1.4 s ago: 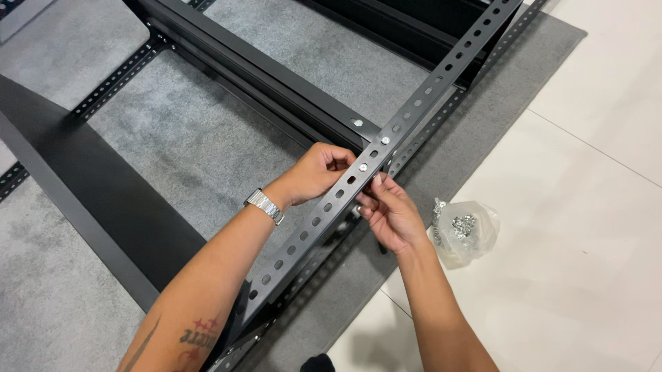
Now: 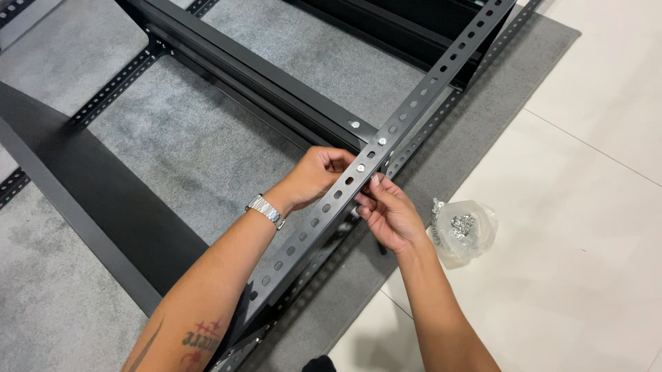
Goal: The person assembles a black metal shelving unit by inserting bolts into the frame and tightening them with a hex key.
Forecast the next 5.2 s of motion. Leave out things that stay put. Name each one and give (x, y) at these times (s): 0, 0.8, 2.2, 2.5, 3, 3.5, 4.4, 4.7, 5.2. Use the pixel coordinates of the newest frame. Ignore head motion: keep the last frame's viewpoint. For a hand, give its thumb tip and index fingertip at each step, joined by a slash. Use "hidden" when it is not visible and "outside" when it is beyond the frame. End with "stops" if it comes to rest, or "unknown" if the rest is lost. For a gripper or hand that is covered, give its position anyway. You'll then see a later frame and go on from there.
black-handled screwdriver: (381, 248) (381, 248) (381, 248) (381, 248) (378, 232) (397, 199) stops
right hand: (373, 178)/(368, 180) (373, 177)/(368, 179) (373, 178)/(368, 178) (375, 179)/(370, 182) (374, 228)/(382, 227) (409, 209)/(397, 207) (397, 193)/(397, 189) (399, 192)/(389, 206) (391, 189)/(392, 211)

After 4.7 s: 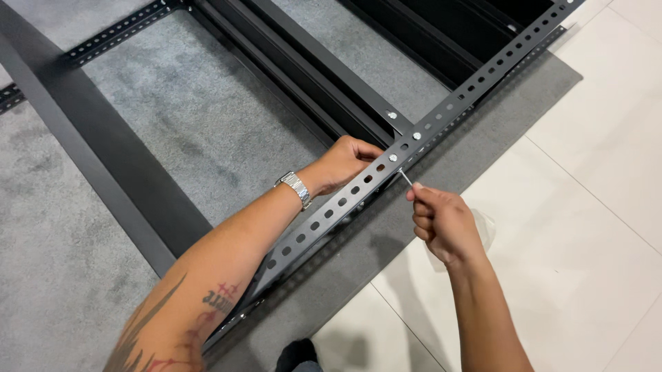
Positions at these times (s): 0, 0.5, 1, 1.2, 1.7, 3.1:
right hand: (414, 189)/(402, 201) (408, 184)/(405, 206) (409, 183)/(411, 187) (412, 182)/(401, 197) (407, 184)/(393, 187) (410, 184)/(411, 177)

